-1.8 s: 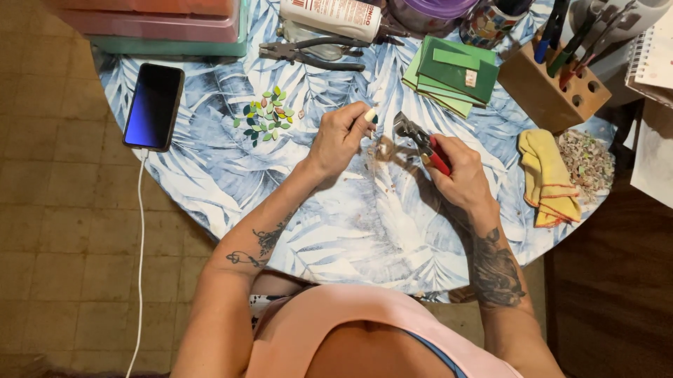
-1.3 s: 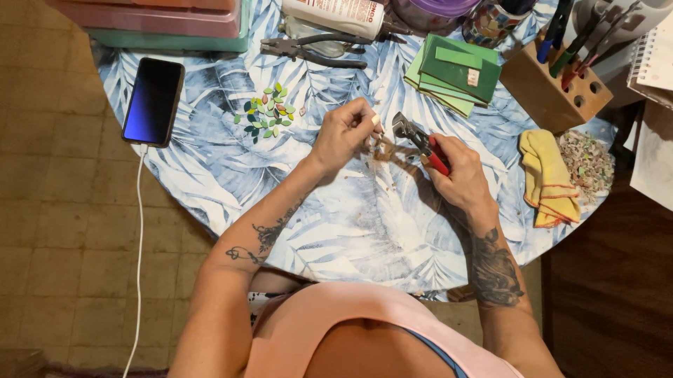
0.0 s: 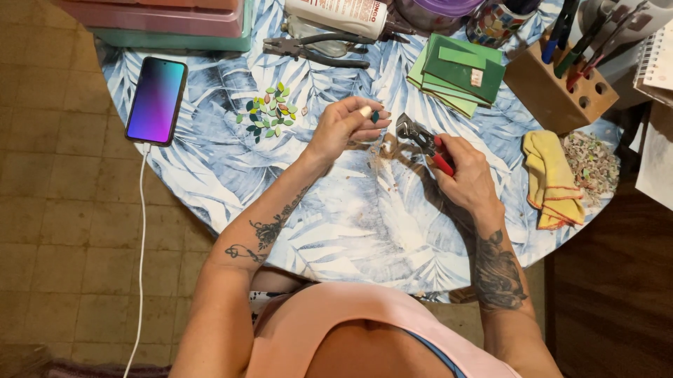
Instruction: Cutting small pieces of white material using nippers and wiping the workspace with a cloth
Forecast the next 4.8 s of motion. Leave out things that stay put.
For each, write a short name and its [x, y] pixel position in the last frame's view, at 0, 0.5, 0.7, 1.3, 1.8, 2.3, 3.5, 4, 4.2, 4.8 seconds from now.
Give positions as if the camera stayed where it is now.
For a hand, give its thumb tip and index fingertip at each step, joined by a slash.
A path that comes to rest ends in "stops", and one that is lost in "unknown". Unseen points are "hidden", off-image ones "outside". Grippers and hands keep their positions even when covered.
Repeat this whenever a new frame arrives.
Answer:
red-handled nippers: [426, 144] [427, 144] [449, 143] [440, 149] [432, 151] [427, 149] [415, 155] [417, 156] stops
small dark teal tile piece: [374, 117] [394, 126] [405, 141] [412, 152] hidden hidden hidden hidden hidden hidden
left hand: [367, 111]/[380, 106] [387, 128]/[393, 115] [398, 144]/[396, 131] [405, 149]/[407, 155] [405, 150]/[401, 163] [384, 122]/[379, 138] [383, 129]/[377, 144] [387, 134]/[384, 143] stops
right hand: [434, 167]/[437, 137] [430, 168]/[433, 142] [411, 160]/[429, 135] [414, 162]/[430, 144] [413, 166]/[425, 147] [433, 170]/[432, 148] [426, 180]/[421, 160] [427, 180]/[422, 149] stops

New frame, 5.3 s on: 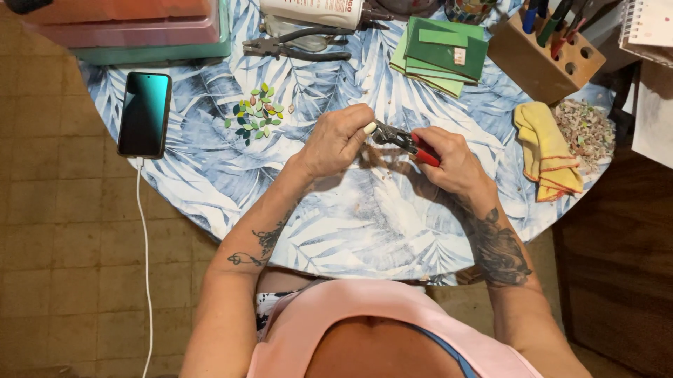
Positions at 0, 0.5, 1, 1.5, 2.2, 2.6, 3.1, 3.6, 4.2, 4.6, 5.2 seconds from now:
red-handled nippers: [407, 143] [408, 144] [406, 143] [414, 136] [417, 121] [365, 140] [252, 207] [211, 227] [219, 234] [225, 230] [215, 231]
yellow cloth: [546, 151] [546, 151] [546, 151] [546, 151] [546, 151] [546, 151] [548, 132] [347, 253] [396, 128] [534, 139] [338, 87]
left hand: [370, 124]/[368, 133] [369, 124]/[369, 132] [368, 125]/[370, 131] [366, 132]/[370, 133] [275, 78]/[258, 86] [383, 145]/[390, 138] [258, 211]/[284, 204] [199, 231]/[223, 239] [216, 238]/[233, 242] [221, 233]/[243, 234] [215, 236]/[236, 237]
right hand: [417, 162]/[410, 136] [417, 161]/[411, 142] [414, 159]/[408, 135] [422, 154]/[418, 132] [419, 143]/[424, 122] [388, 206]/[396, 142] [543, 158]/[537, 131] [352, 275]/[328, 270] [382, 147]/[384, 120] [509, 147]/[516, 131] [331, 112]/[315, 90]

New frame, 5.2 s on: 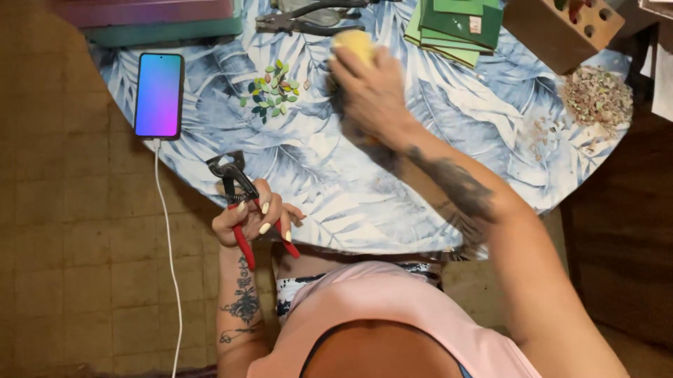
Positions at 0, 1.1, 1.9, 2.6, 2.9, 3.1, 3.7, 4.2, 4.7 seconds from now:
red-handled nippers: [244, 202] [281, 197] [293, 199] [303, 198] [304, 190] [301, 192] [455, 113] [537, 94] [563, 138]
yellow cloth: [354, 58] [453, 79] [491, 79] [461, 196] [546, 124] [573, 96] [599, 128] stops
left hand: [244, 207]/[264, 207] [270, 201]/[288, 203] [279, 204]/[293, 206] [283, 202]/[300, 205] [287, 197]/[303, 200] [289, 197]/[301, 206] [483, 104]/[482, 118] [469, 97]/[472, 92] [485, 159]/[513, 106]
right hand: [346, 85]/[331, 62] [433, 97]/[423, 72] [469, 94]/[453, 81] [441, 210]/[434, 205] [536, 150]/[523, 139] [568, 120]/[553, 109] [425, 175]/[481, 101] [507, 131]/[548, 100] [478, 86]/[444, 55]

